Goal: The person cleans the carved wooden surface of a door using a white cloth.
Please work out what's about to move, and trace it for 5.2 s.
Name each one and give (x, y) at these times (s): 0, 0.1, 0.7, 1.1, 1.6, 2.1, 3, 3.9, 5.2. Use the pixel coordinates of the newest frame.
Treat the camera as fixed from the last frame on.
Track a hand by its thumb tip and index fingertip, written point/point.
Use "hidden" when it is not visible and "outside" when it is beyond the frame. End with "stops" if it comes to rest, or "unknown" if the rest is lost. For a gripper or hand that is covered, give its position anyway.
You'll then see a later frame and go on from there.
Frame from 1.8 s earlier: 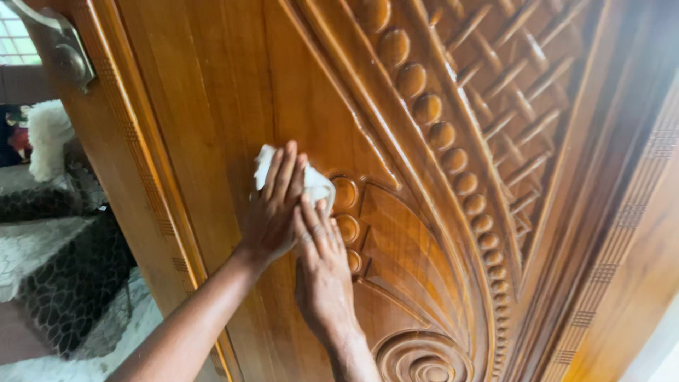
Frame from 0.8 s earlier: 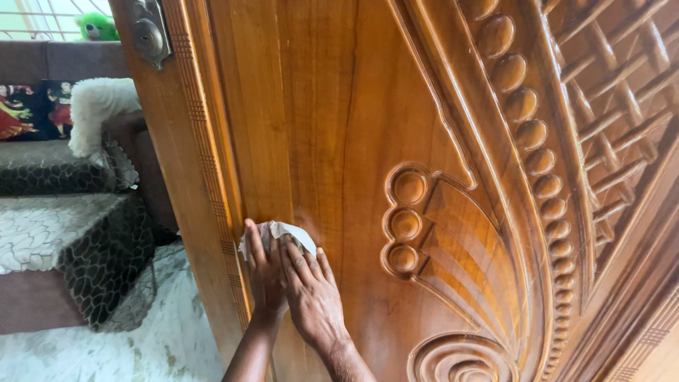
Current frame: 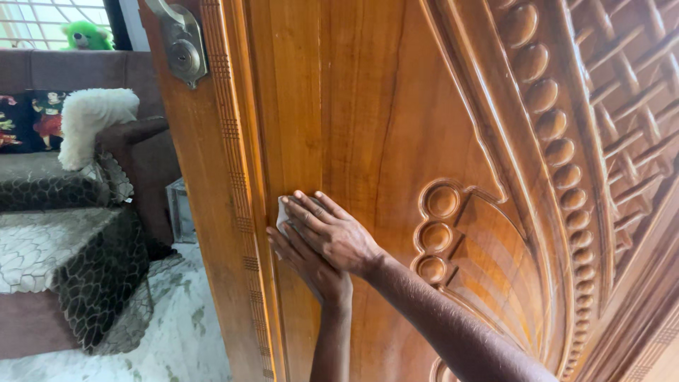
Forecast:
white cloth: (286, 214) (293, 213) (447, 209) (324, 185) (379, 126) (524, 111) (494, 37) (327, 137) (535, 151)
left hand: (331, 232)/(281, 226) (344, 233)/(293, 221) (449, 242)/(451, 205) (359, 221)/(313, 202) (388, 177)/(374, 136) (489, 147)/(520, 101) (456, 66)/(485, 21) (303, 159)/(313, 126) (499, 184)/(527, 144)
right hand: (309, 242)/(289, 218) (315, 235)/(296, 212) (460, 246)/(468, 201) (346, 228)/(318, 197) (403, 157)/(382, 122) (538, 143)/(536, 95) (514, 68)/(506, 24) (345, 156)/(323, 120) (545, 183)/(551, 138)

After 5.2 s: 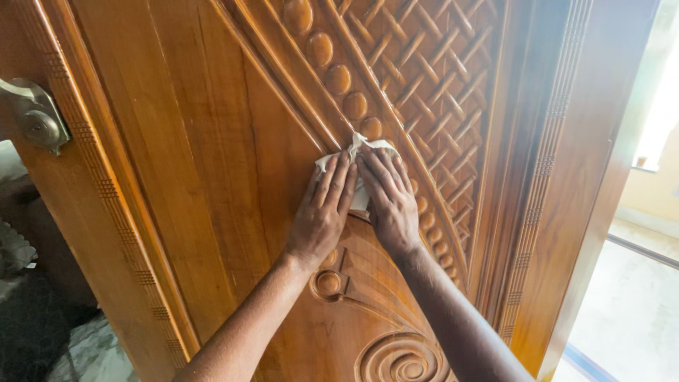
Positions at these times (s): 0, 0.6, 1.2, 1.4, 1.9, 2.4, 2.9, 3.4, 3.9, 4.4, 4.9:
white cloth: (358, 170) (382, 239) (396, 287) (399, 300) (410, 319) (353, 268) (355, 220) (434, 290) (424, 307) (349, 249) (392, 293)
left hand: (342, 198)/(351, 164) (371, 271)/(375, 242) (381, 317)/(386, 290) (384, 327)/(391, 302) (390, 341)/(400, 321) (331, 292)/(336, 271) (358, 257)/(348, 229) (415, 311)/(430, 293) (405, 323)/(409, 309) (333, 267)/(334, 252) (378, 314)/(380, 295)
right hand: (370, 193)/(361, 159) (395, 267)/(389, 237) (391, 315)/(400, 290) (391, 328)/(401, 303) (388, 342)/(410, 316) (340, 303)/(349, 271) (359, 248)/(355, 223) (437, 313)/(440, 295) (414, 324)/(427, 310) (359, 271)/(358, 254) (386, 312)/(400, 294)

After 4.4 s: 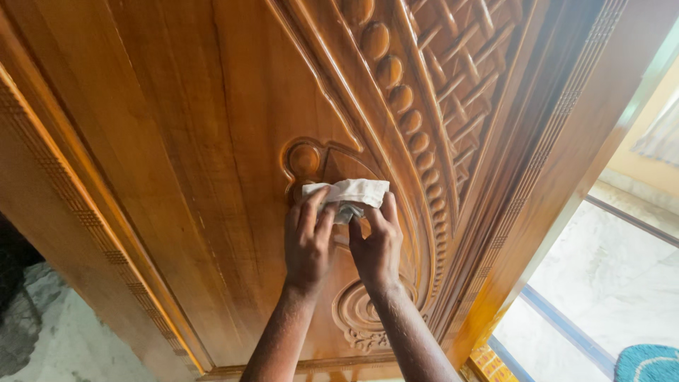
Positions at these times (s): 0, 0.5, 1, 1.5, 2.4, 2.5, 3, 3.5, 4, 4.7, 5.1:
white cloth: (347, 196) (388, 242) (364, 208) (239, 135) (233, 122) (191, 117) (104, 143) (256, 70) (330, 120) outside outside
left hand: (329, 216)/(330, 200) (373, 264)/(376, 245) (352, 236)/(357, 210) (245, 189)/(218, 160) (249, 191)/(228, 155) (230, 187)/(193, 155) (185, 198)/(129, 178) (282, 197)/(238, 154) (334, 186)/(353, 145) outside (117, 65)/(114, 9)
right hand: (357, 220)/(357, 201) (380, 262)/(397, 243) (359, 238)/(370, 207) (237, 183)/(219, 146) (238, 155)/(227, 118) (201, 158)/(185, 120) (142, 182)/(84, 143) (282, 103)/(245, 39) (340, 154)/(334, 106) outside (157, 54)/outside

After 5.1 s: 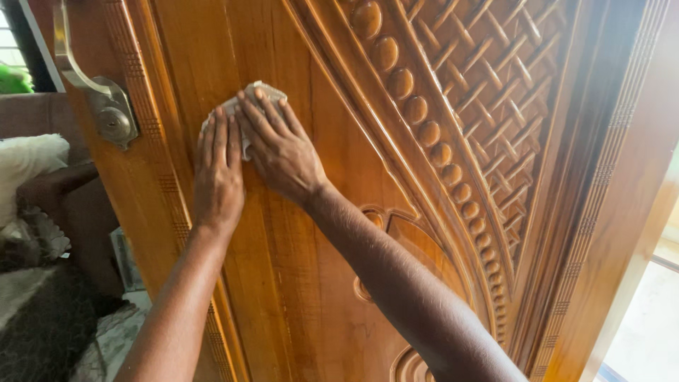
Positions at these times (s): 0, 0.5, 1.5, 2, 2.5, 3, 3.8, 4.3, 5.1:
white cloth: (242, 112) (210, 101) (395, 153) (422, 253) (388, 277) (399, 260) (409, 294) (480, 348) (415, 288)
left hand: (224, 155)/(231, 121) (196, 154)/(197, 105) (376, 189)/(393, 159) (406, 292)/(416, 263) (366, 302)/(379, 280) (385, 292)/(391, 264) (396, 312)/(399, 293) (466, 367)/(472, 349) (401, 299)/(408, 278)
right hand: (254, 148)/(238, 110) (226, 128)/(200, 94) (397, 190)/(404, 152) (417, 286)/(429, 254) (390, 316)/(394, 277) (407, 294)/(401, 266) (410, 313)/(417, 302) (477, 363)/(482, 363) (424, 329)/(421, 291)

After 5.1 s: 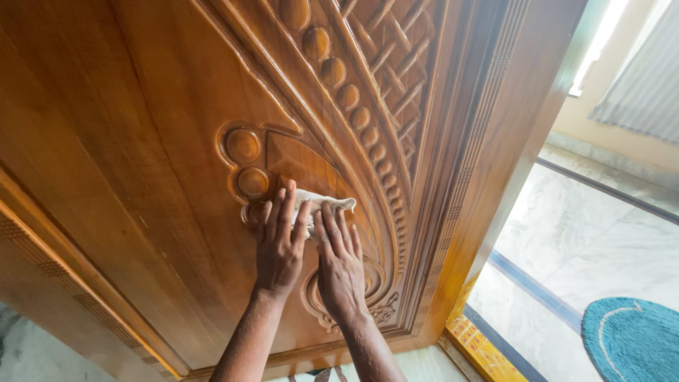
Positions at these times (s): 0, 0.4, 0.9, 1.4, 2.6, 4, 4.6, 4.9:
white cloth: (314, 208) (377, 221) (373, 232) (280, 152) (371, 260) (274, 269) (205, 220) (212, 235)
left hand: (300, 223)/(305, 199) (361, 246)/(372, 222) (354, 253)/(366, 230) (268, 189)/(266, 154) (352, 283)/(369, 257) (260, 283)/(264, 277) (202, 248)/(200, 225) (218, 264)/(203, 236)
right hand: (327, 248)/(320, 210) (367, 250)/(379, 223) (353, 266)/(371, 236) (293, 193)/(276, 151) (346, 288)/(372, 257) (280, 284)/(276, 271) (232, 260)/(207, 234) (224, 273)/(216, 245)

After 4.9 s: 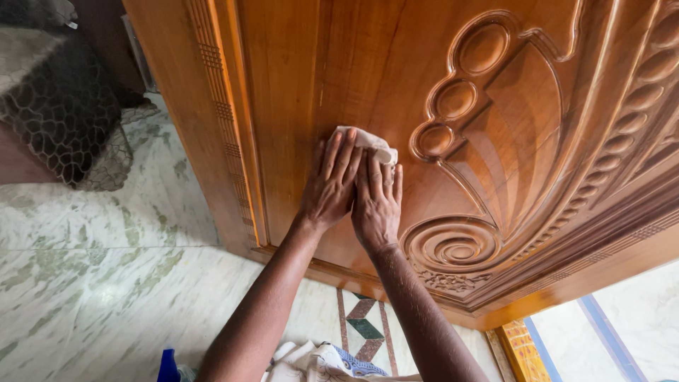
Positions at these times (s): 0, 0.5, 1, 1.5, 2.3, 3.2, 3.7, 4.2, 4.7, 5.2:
white cloth: (365, 146) (345, 175) (336, 112) (303, 168) (293, 115) (314, 173) (370, 151) (371, 218) (440, 189) (516, 228)
left hand: (357, 177)/(358, 143) (344, 202)/(340, 169) (333, 140)/(329, 107) (299, 189)/(297, 165) (287, 133)/(291, 114) (294, 179)/(305, 161) (365, 161)/(372, 146) (361, 216)/(367, 205) (433, 190)/(431, 183) (508, 245)/(514, 237)
right hand: (361, 188)/(366, 158) (352, 201)/(353, 171) (347, 165)/(341, 129) (315, 208)/(306, 183) (318, 155)/(303, 122) (327, 206)/(316, 178) (386, 176)/(386, 159) (380, 229)/(376, 214) (457, 204)/(454, 198) (507, 258)/(526, 237)

